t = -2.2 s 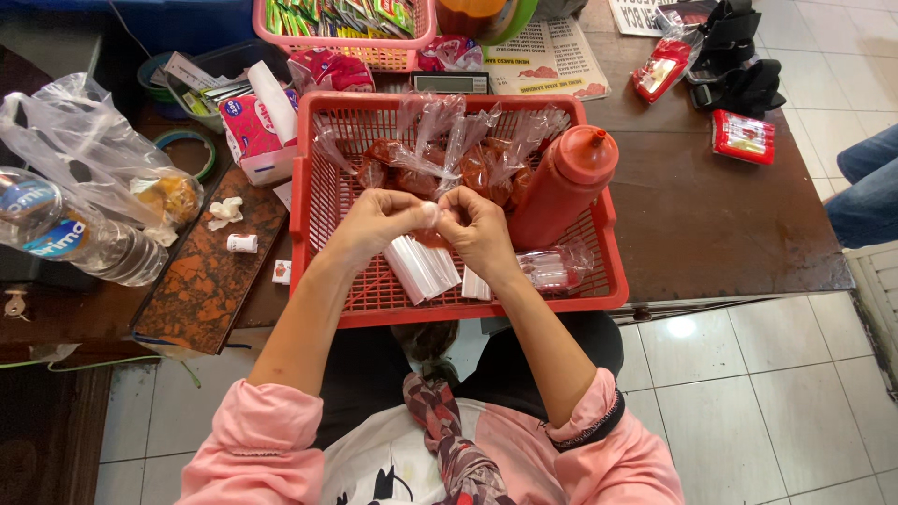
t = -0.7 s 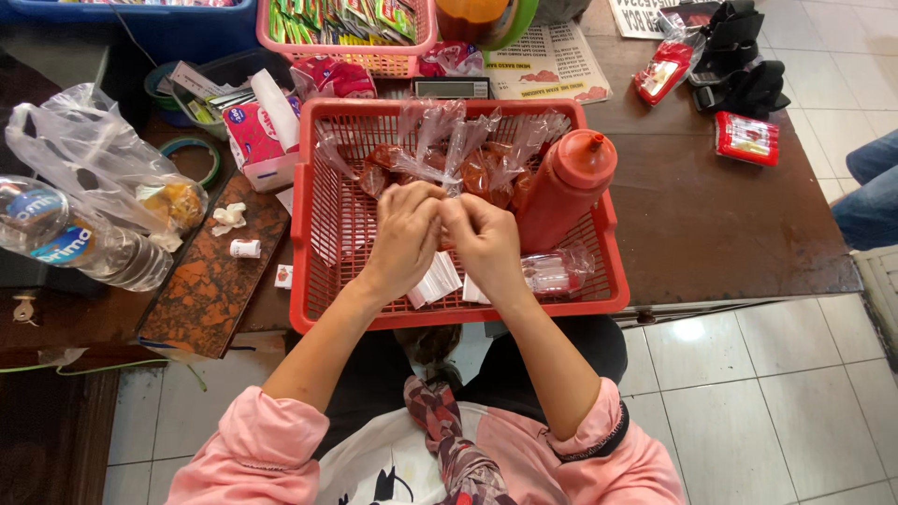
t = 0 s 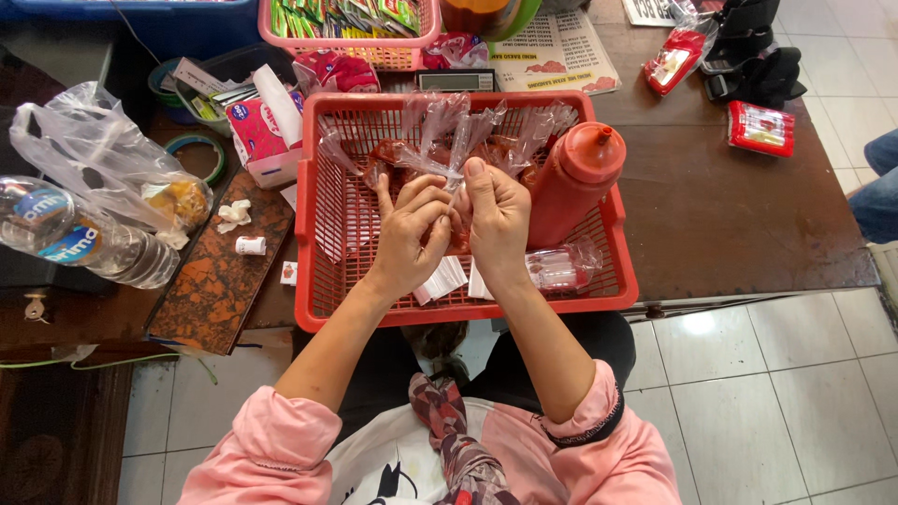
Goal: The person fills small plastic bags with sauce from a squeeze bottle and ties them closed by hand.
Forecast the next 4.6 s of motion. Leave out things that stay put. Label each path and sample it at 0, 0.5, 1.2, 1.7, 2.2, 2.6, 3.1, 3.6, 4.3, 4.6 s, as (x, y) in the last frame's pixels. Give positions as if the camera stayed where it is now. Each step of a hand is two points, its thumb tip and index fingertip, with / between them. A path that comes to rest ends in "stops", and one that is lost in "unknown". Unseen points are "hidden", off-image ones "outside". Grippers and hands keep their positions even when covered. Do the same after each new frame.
small knotted plastic bag of sauce: (457, 224) (427, 195) (446, 197) (458, 198) stops
small clear plastic bag: hidden hidden hidden (431, 251) (451, 196) (409, 164) (412, 154) (431, 163) stops
left hand: (446, 221)/(452, 236) (418, 175)/(435, 183) (406, 170)/(405, 158) (433, 181)/(436, 193) (446, 232)/(446, 227) (349, 141)/(353, 138) (334, 135)/(326, 119) (370, 149)/(362, 142) (382, 155)/(376, 147) (383, 158)/(378, 158)
right hand: (476, 156)/(464, 213) (420, 171)/(436, 149) (445, 159)/(466, 143) (445, 248)/(449, 247) (465, 155)/(461, 159) (478, 148)/(478, 148) (489, 137)/(492, 147) (507, 127)/(512, 129) stops

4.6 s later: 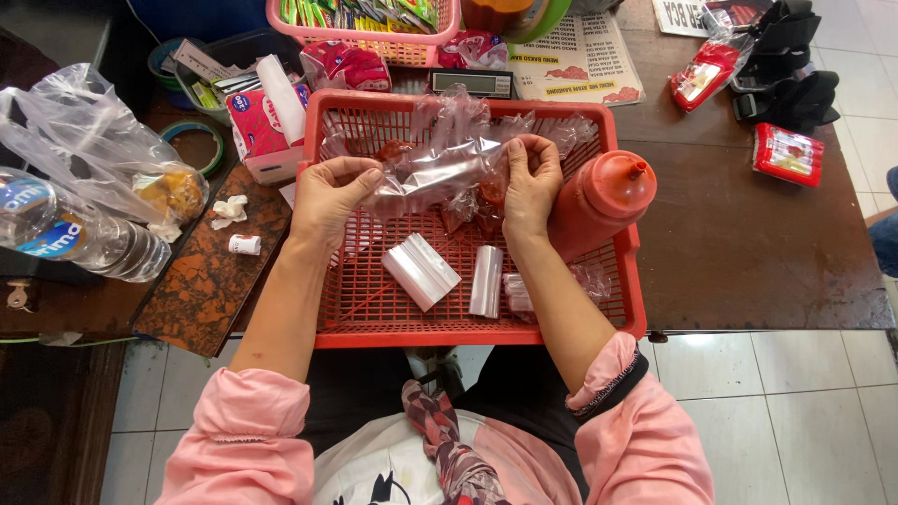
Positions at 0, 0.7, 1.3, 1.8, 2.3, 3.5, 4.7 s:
small clear plastic bag: (438, 174) (441, 173) (436, 190) (434, 178) (431, 197) (423, 170) (425, 186)
left hand: (382, 163)/(378, 162) (426, 187)/(416, 146) (425, 193)/(421, 197) (434, 185)/(424, 195) (415, 200)/(416, 195) (405, 199)/(394, 163) (394, 174)/(381, 133)
right hand: (515, 137)/(521, 137) (427, 184)/(441, 141) (445, 174)/(451, 181) (420, 193)/(439, 179) (432, 203)/(433, 181) (451, 198)/(449, 169) (457, 197)/(459, 176)

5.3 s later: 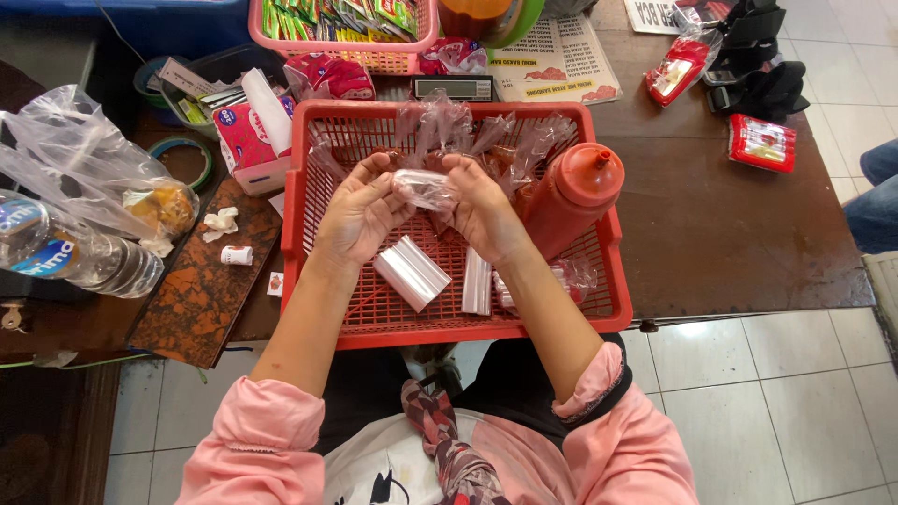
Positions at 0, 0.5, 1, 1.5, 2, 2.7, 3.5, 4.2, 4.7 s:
small clear plastic bag: (424, 189) (427, 203) (390, 188) (427, 181) (464, 246) (424, 256) (404, 250) stops
red squeeze bottle: (570, 201) (570, 201) (570, 201) (570, 201) (570, 201) (560, 198) (521, 186) stops
left hand: (390, 176)/(386, 158) (432, 208)/(409, 157) (352, 177)/(353, 169) (403, 175)/(409, 164) (459, 222)/(462, 219) (403, 237)/(410, 237) (373, 234)/(381, 236) stops
right hand: (445, 176)/(442, 159) (446, 192)/(458, 167) (396, 221)/(396, 214) (424, 197)/(420, 193) (457, 252)/(461, 244) (515, 215)/(595, 165) (488, 209)/(457, 187) stops

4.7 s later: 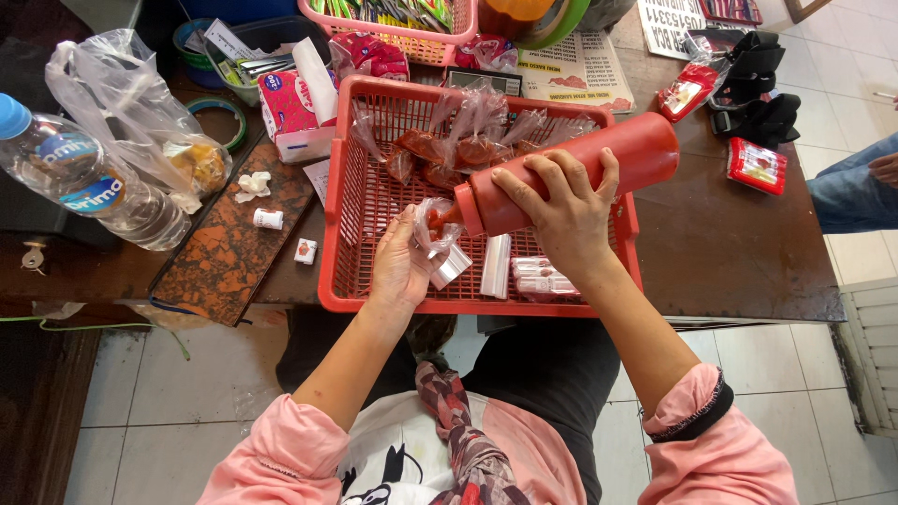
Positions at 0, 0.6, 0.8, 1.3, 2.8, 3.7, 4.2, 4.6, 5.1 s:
small clear plastic bag: (435, 227) (435, 229) (434, 230) (431, 228) (472, 233) (452, 225) (470, 199) (470, 214) (472, 262)
red squeeze bottle: (564, 174) (561, 182) (555, 191) (587, 178) (618, 193) stops
left hand: (411, 206)/(414, 212) (413, 206)/(417, 210) (413, 205)/(419, 208) (408, 210)/(414, 207) (465, 220)/(466, 220) (449, 203)/(461, 197) (447, 187)/(442, 190) (469, 175)/(460, 142) (520, 222)/(515, 261)
right hand: (528, 191)/(498, 172) (527, 200)/(501, 174) (526, 213)/(504, 174) (546, 199)/(613, 144) (481, 234)/(478, 226) (462, 230)/(460, 221) (487, 191)/(494, 184) (488, 209)/(481, 164) (503, 142)/(504, 160)

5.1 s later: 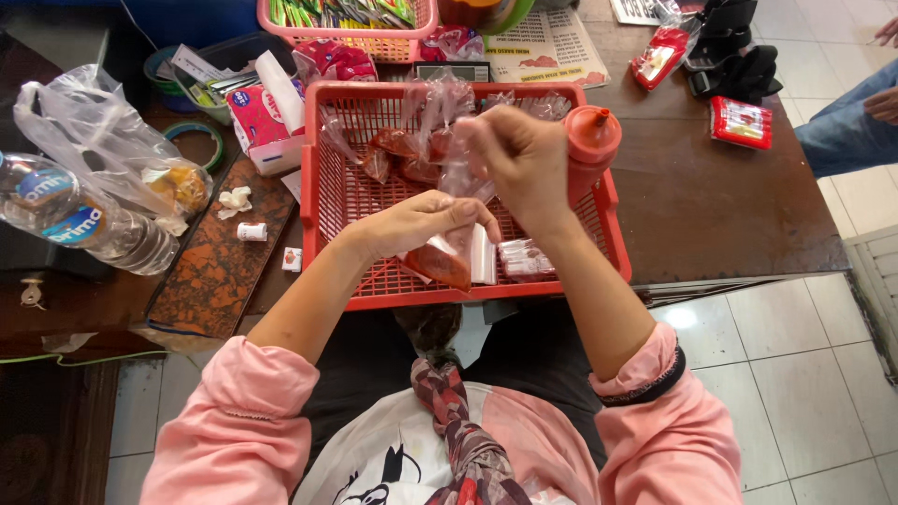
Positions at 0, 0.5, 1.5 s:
small clear plastic bag: (442, 250) (436, 223) (439, 198)
left hand: (483, 204)/(486, 244) (445, 190)/(448, 230) (428, 192)/(423, 188)
right hand: (455, 127)/(460, 145) (500, 127)/(510, 146) (430, 206)/(441, 224)

